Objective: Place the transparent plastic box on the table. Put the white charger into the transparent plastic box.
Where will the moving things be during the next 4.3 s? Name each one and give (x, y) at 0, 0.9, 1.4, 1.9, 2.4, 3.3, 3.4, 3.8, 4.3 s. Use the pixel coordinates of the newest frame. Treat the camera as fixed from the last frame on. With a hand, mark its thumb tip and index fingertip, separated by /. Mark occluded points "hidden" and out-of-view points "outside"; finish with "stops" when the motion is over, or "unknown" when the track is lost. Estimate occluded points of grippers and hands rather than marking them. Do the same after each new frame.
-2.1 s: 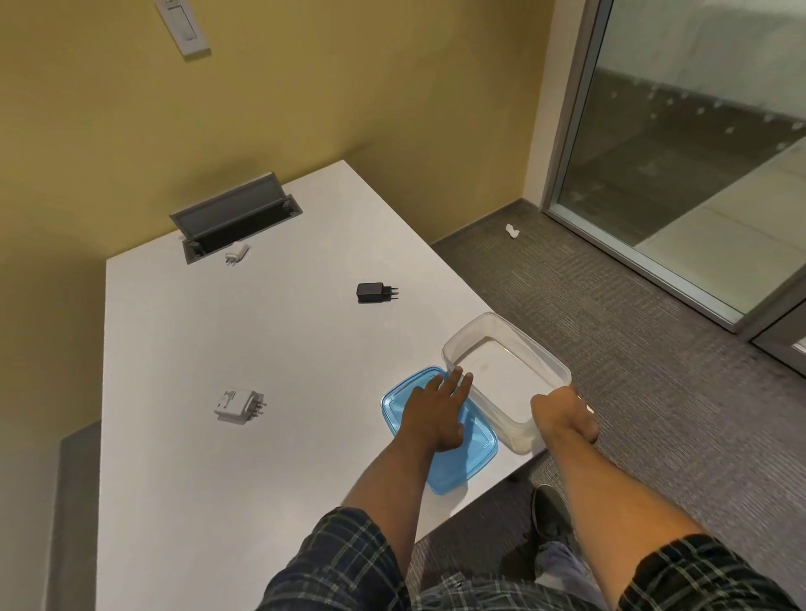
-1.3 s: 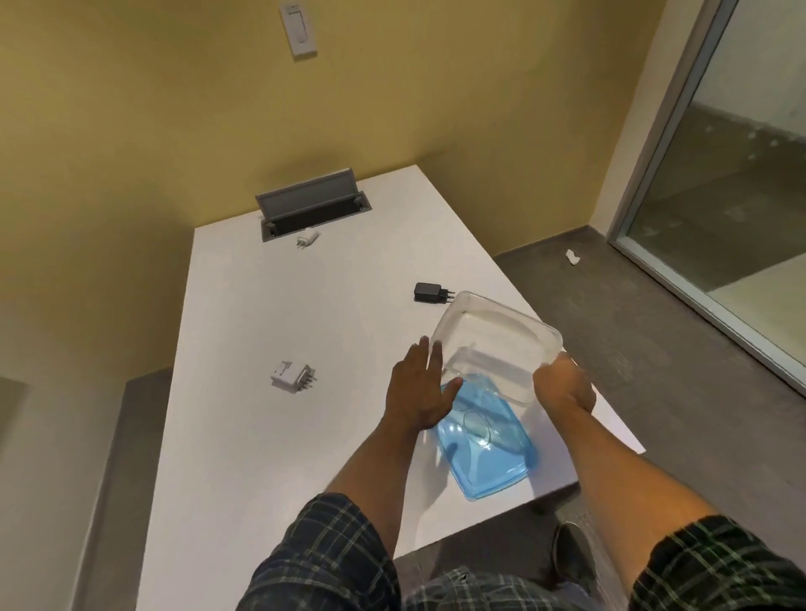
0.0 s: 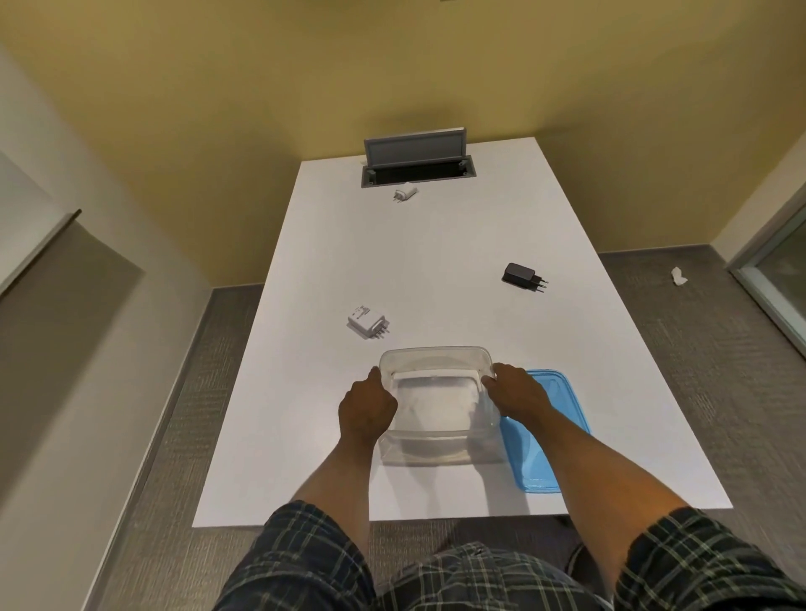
large white charger: (366, 321) (366, 321) (366, 321) (366, 321) (367, 319) (378, 335) (375, 341) (356, 320) (366, 328)
left hand: (374, 399)/(379, 383) (374, 402)/(374, 398) (374, 366)/(371, 358) (375, 347)/(374, 318) (383, 336)/(376, 313) (389, 339)/(366, 328) (385, 338)/(360, 333) (349, 300)/(359, 310) (354, 293)/(383, 324)
right hand: (489, 377)/(493, 385) (482, 384)/(490, 394) (457, 356)/(461, 343) (431, 360)/(428, 347) (427, 370)/(420, 353) (434, 378)/(421, 346) (435, 384)/(421, 351) (437, 373)/(427, 337) (444, 371)/(437, 340)

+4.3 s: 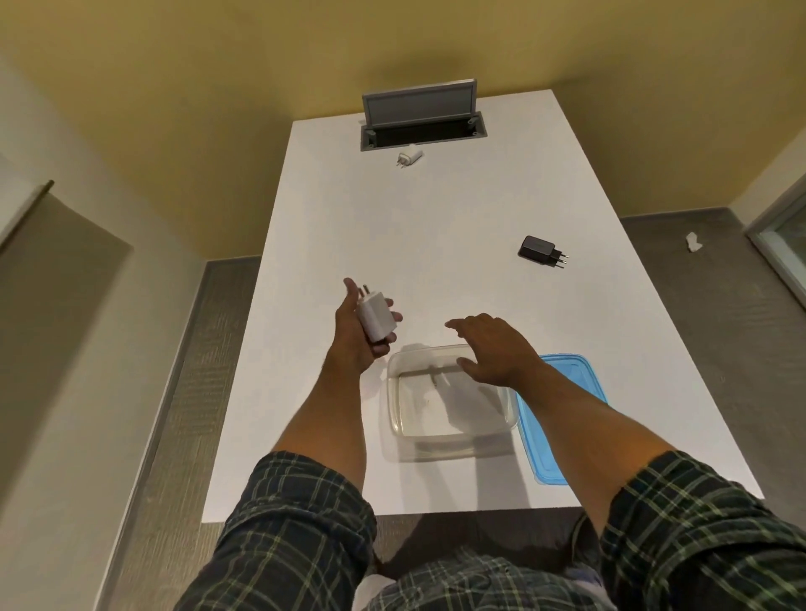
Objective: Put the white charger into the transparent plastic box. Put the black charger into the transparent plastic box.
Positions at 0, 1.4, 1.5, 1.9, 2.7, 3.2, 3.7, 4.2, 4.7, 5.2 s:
large white charger: (375, 316) hidden hidden hidden (422, 416) stops
black charger: (540, 251) (540, 251) (540, 251) (540, 251) (540, 251) (540, 251) (540, 251) (525, 251) (508, 265) (467, 310)
left hand: (362, 278)/(394, 312) (435, 409)/(430, 401) (435, 408)/(426, 396) (440, 403)/(421, 397) (424, 363)/(407, 341) (423, 348)/(412, 366) (437, 348)/(417, 367) (437, 350)/(421, 365) (436, 350)/(421, 365) (426, 354)/(415, 349)
right hand: (462, 362)/(453, 327) (499, 358)/(484, 352) (498, 357)/(483, 351) (495, 358)/(480, 350) (489, 360)/(478, 353) (504, 314)/(508, 308) (515, 274)/(520, 260) (528, 253)/(533, 233) (510, 269)/(521, 259) (479, 325)/(464, 299)

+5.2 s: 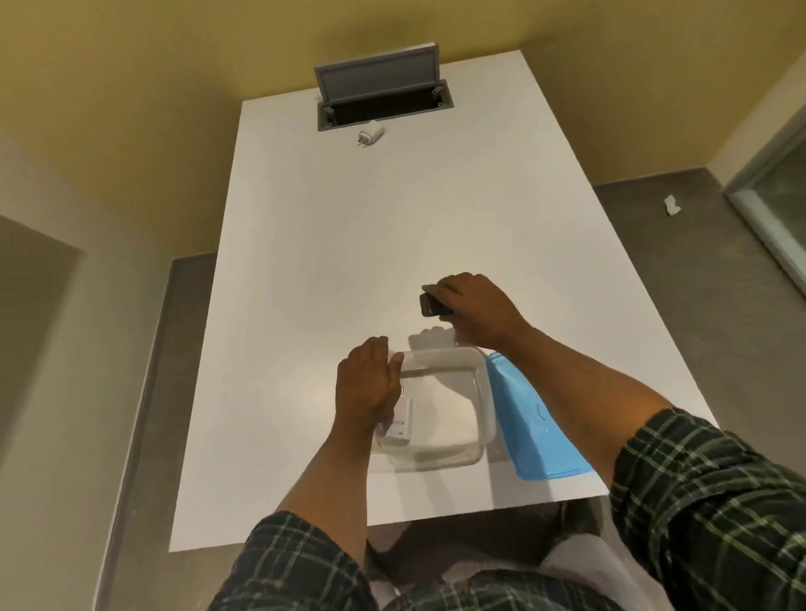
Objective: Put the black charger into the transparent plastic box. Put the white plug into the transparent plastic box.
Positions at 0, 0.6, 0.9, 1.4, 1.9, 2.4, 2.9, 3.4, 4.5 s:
black charger: (436, 304) (433, 421) (423, 429) (430, 414) stops
left hand: (393, 357)/(383, 350) (371, 403)/(368, 349) (370, 413)/(366, 349) (371, 413)/(366, 349) (365, 360)/(340, 330) (348, 318)/(331, 297) (374, 293)/(351, 273) (370, 257)/(354, 241) (374, 230)/(359, 213)
right hand: (449, 321)/(431, 294) (451, 409)/(435, 420) (438, 420)/(431, 432) (443, 399)/(420, 385) (426, 360)/(411, 355) (417, 292)/(414, 272) (416, 253)/(411, 246) (392, 223)/(397, 209) (379, 161)/(362, 132)

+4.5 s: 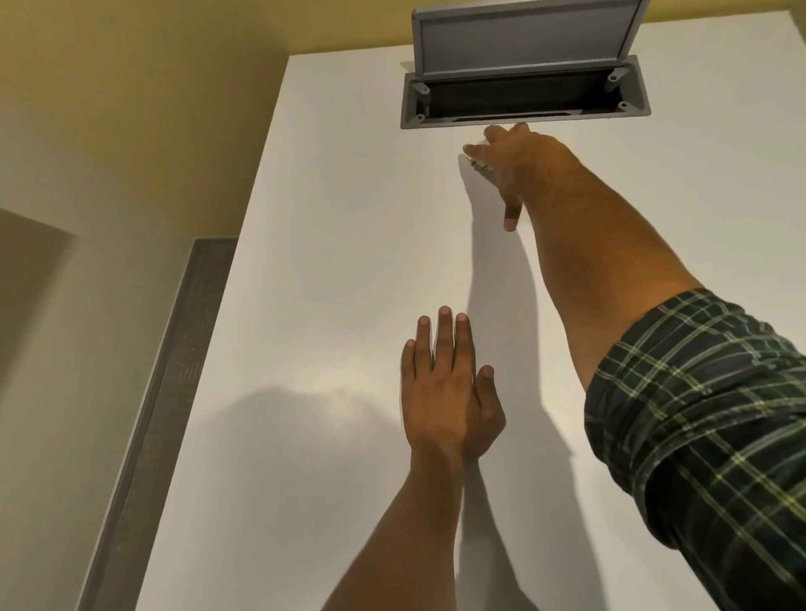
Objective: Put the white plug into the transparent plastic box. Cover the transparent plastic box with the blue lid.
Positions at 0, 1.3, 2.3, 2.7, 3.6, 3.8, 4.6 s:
small white plug: (486, 161) (660, 475) outside hidden hidden hidden outside
left hand: (483, 364)/(457, 318) (443, 467)/(434, 410) outside outside outside outside outside
right hand: (502, 208)/(480, 149) (626, 479)/(667, 450) outside outside outside outside outside

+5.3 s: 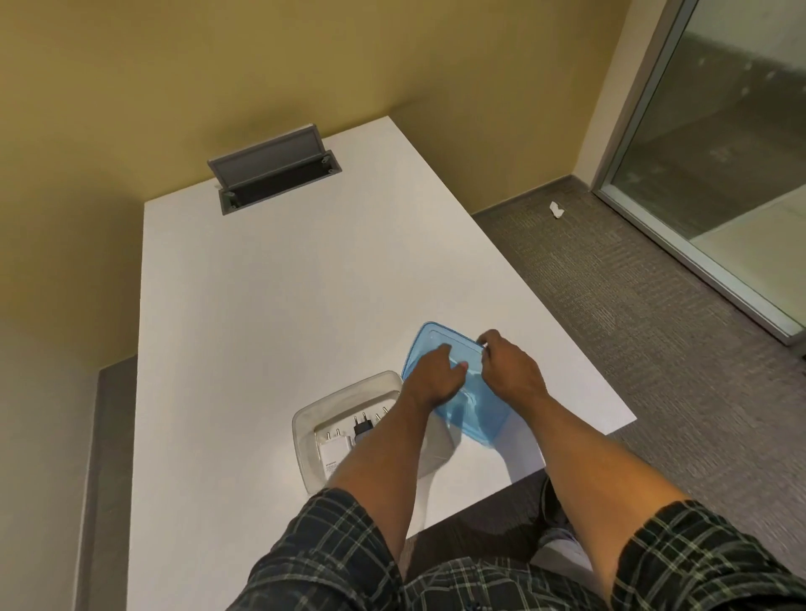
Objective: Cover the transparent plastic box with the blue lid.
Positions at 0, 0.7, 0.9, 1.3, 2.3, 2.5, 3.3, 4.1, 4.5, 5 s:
blue plastic lid: (458, 384) (349, 362) (323, 366) (337, 397) (361, 427) stops
left hand: (456, 355)/(443, 351) (299, 368)/(303, 363) (287, 405)/(293, 393) (286, 431)/(289, 428) (315, 462)/(288, 444) (317, 464)/(294, 421) (326, 498)/(296, 453) (333, 494)/(286, 421) stops
right hand: (489, 355)/(482, 343) (367, 410)/(345, 355) (368, 384)/(375, 322) (379, 377)/(385, 355) (398, 407)/(401, 377) (396, 405)/(390, 371) (415, 458)/(389, 363) (408, 457)/(387, 357) (417, 460)/(391, 372) (390, 420)/(392, 367)

